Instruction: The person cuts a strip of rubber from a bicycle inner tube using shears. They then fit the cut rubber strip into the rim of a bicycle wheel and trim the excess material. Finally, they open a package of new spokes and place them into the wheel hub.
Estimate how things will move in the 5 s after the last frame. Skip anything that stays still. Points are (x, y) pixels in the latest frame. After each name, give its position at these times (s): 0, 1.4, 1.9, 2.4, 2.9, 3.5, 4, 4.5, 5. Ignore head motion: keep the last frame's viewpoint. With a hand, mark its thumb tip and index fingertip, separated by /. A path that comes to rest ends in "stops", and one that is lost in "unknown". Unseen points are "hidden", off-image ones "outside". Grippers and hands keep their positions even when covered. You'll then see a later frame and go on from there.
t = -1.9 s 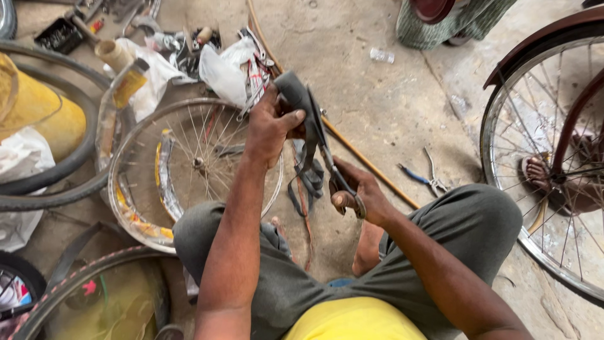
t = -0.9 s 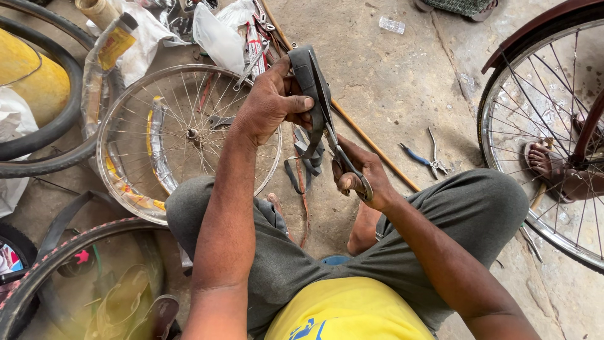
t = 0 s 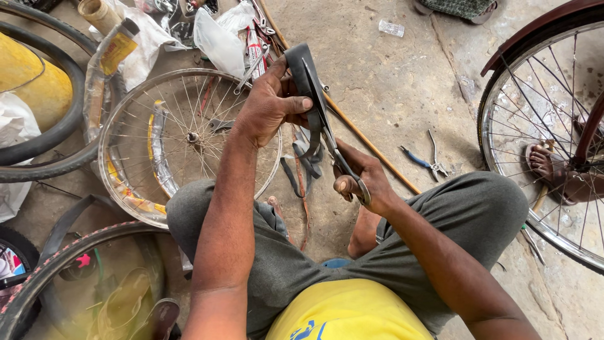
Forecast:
dark gray rubber inner tube strip: (304, 77) (297, 77) (293, 72) (305, 79) (290, 69) (300, 80) (303, 83) (287, 72) (297, 80)
left hand: (312, 103)/(300, 52) (303, 95)/(297, 61) (301, 89)/(292, 54) (314, 102)/(304, 62) (290, 78)/(287, 54) (305, 103)/(298, 61) (313, 102)/(302, 67) (286, 80)/(282, 56) (305, 99)/(297, 62)
right hand: (340, 183)/(331, 138) (328, 190)/(334, 139) (328, 193)/(333, 142) (334, 186)/(334, 136) (326, 192)/(330, 141) (331, 191)/(333, 140) (333, 184)/(333, 136) (327, 196)/(328, 144) (329, 190)/(329, 139)

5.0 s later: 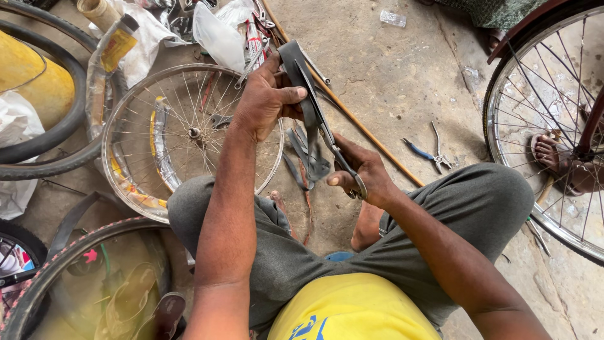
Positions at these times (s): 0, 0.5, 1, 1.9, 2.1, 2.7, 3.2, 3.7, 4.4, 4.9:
dark gray rubber inner tube strip: (297, 73) (307, 75) (291, 64) (285, 59) (296, 68) (288, 61) (303, 73) (288, 59) (301, 71) (307, 71)
left hand: (305, 92)/(297, 55) (313, 91)/(305, 55) (294, 71)/(287, 40) (287, 66)/(283, 46) (302, 81)/(294, 50) (296, 66)/(289, 48) (311, 88)/(303, 53) (290, 66)/(286, 44) (310, 90)/(300, 50) (315, 86)/(311, 57)
right hand: (331, 184)/(331, 133) (336, 177)/(337, 127) (328, 187)/(331, 135) (332, 189)/(332, 135) (336, 184)/(338, 129) (330, 187)/(334, 134) (338, 178)/(338, 128) (330, 187)/(333, 134) (336, 182)/(338, 129) (342, 176)/(339, 124)

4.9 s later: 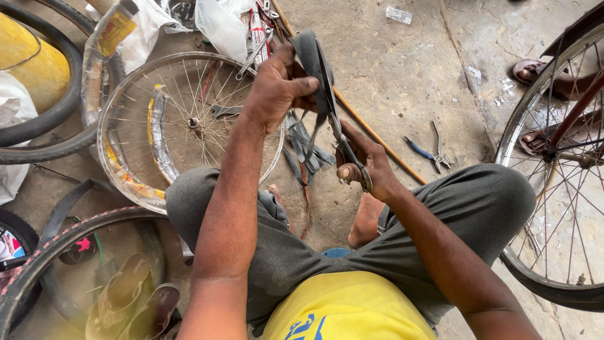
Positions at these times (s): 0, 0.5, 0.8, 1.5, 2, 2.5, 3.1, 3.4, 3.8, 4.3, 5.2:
large metal shears: (336, 127) (332, 129) (329, 132) (328, 129) (320, 136) (316, 132) (322, 133) (324, 135) (329, 128) stops
dark gray rubber inner tube strip: (311, 64) (306, 63) (291, 51) (301, 71) (291, 69) (291, 67) (296, 64) (303, 63) (303, 59) (308, 67) (300, 56)
left hand: (319, 81)/(315, 50) (311, 86)/(305, 48) (293, 61)/(288, 33) (305, 89)/(301, 54) (295, 87)/(291, 53) (298, 82)/(295, 55) (296, 72)/(294, 48) (306, 76)/(304, 51) (308, 72)/(300, 45) (315, 96)/(304, 50) (298, 67)/(291, 40)
right hand: (342, 172)/(341, 120) (336, 179)/(341, 127) (331, 182)/(337, 129) (333, 176)/(332, 125) (319, 183)/(324, 131) (315, 181)/(319, 126) (322, 182)/(327, 126) (324, 186)/(329, 132) (341, 176)/(334, 127) (333, 178)/(335, 128) (334, 178)/(338, 130)

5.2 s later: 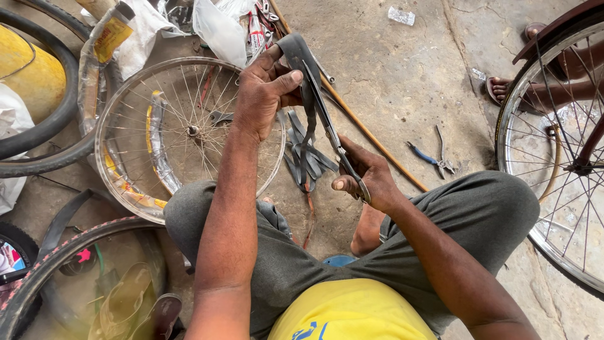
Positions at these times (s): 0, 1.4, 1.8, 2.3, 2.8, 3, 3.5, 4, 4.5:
large metal shears: (333, 139) (319, 153) (352, 112) (363, 102) (385, 91) (393, 88) (386, 91) (393, 89) (404, 86)
dark gray rubber inner tube strip: (301, 64) (266, 115) (329, 153) (335, 148) (348, 138) (355, 134) (351, 127) (354, 133) (359, 137)
left hand: (300, 76)/(292, 48) (245, 71)/(236, 56) (333, 132)/(337, 126) (327, 114)/(326, 108) (318, 98)/(321, 88) (331, 102)/(336, 92) (346, 119)/(349, 108) (343, 117)/(342, 105) (329, 107)/(322, 100)
right hand: (337, 188)/(340, 137) (323, 180)/(315, 151) (345, 141)/(346, 108) (345, 135)/(362, 100) (363, 136)/(383, 95) (366, 128)/(389, 91) (361, 126)/(379, 92) (364, 127)/(388, 92) (370, 123)/(398, 90)

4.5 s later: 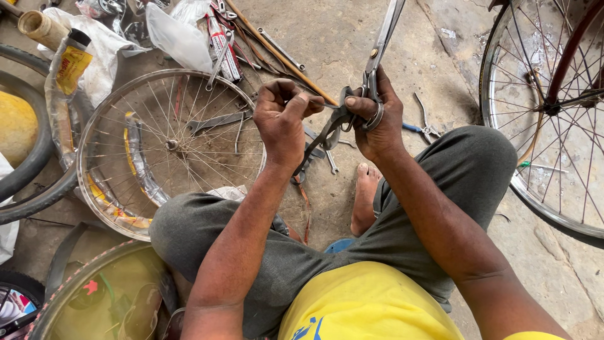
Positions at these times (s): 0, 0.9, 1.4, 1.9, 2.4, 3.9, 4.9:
large metal shears: (374, 59) (397, 50) (362, 65) (341, 76) (337, 76) (314, 128) (309, 127)
dark gray rubber inner tube strip: (338, 118) (358, 103) (337, 124) (329, 142) (287, 98) (266, 61) (262, 59)
left hand: (302, 94)/(294, 88) (213, 73)/(198, 61) (320, 97)/(342, 117) (310, 101)/(340, 130) (281, 82)/(282, 76) (269, 74)/(257, 46) (263, 68)/(254, 45)
right hand: (347, 102)/(369, 64) (366, 92)/(386, 54) (341, 117)/(364, 63) (330, 129)/(347, 69) (324, 133)/(345, 73) (341, 165)/(317, 129) (323, 176)/(313, 128)

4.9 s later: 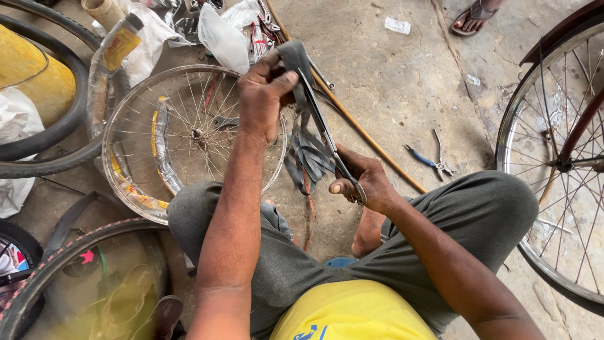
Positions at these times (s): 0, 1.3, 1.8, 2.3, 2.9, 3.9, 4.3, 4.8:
dark gray rubber inner tube strip: (297, 70) (305, 82) (287, 71) (300, 76) (313, 83) (315, 79) (302, 72) (320, 85)
left hand: (296, 78)/(292, 56) (315, 105)/(307, 71) (296, 83)/(288, 68) (311, 102)/(299, 67) (319, 102)/(303, 63) (321, 94)/(307, 56) (305, 81)/(299, 56) (323, 103)/(311, 67)
right hand: (333, 190)/(330, 143) (337, 184)/(339, 137) (329, 193)/(330, 145) (329, 191)/(334, 142) (338, 181)/(339, 135) (338, 181)/(338, 133) (328, 189)/(335, 139) (334, 185)/(342, 131)

